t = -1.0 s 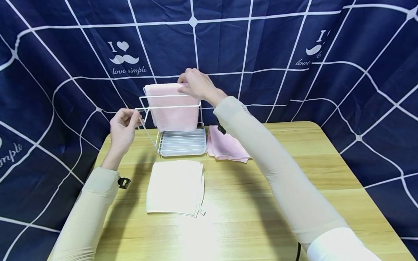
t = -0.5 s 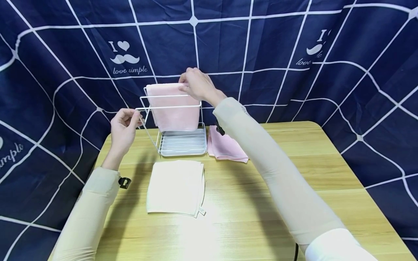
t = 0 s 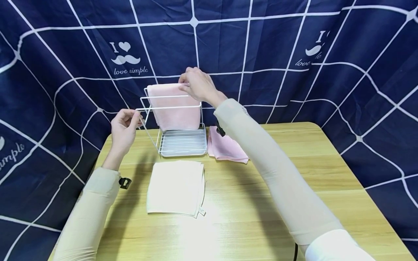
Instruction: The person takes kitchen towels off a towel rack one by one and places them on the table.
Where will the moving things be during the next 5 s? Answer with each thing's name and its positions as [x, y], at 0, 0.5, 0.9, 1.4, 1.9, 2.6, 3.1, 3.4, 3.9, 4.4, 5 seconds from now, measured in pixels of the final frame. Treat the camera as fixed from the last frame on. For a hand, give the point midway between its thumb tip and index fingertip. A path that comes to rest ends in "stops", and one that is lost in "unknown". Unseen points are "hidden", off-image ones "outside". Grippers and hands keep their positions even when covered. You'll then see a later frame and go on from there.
light pink kitchen towel: [175, 107] [176, 104] [176, 101] [179, 94] [181, 86] [187, 74] [197, 63] [206, 59] [221, 60] [238, 82] [245, 112]
right hand: [184, 85] [184, 82] [186, 77] [190, 69] [199, 60] [214, 50] [228, 39] [237, 34] [253, 31] [265, 53] [268, 83]

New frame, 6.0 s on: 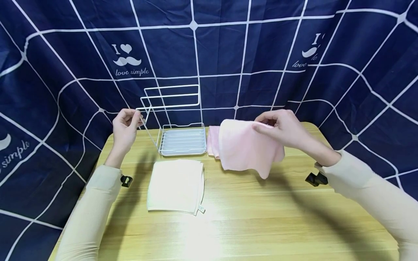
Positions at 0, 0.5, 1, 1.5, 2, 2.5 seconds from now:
light pink kitchen towel: [249, 146] [246, 166] [243, 189] [241, 192] stops
right hand: [260, 126] [258, 146] [255, 169] [252, 172] [251, 166] [247, 164]

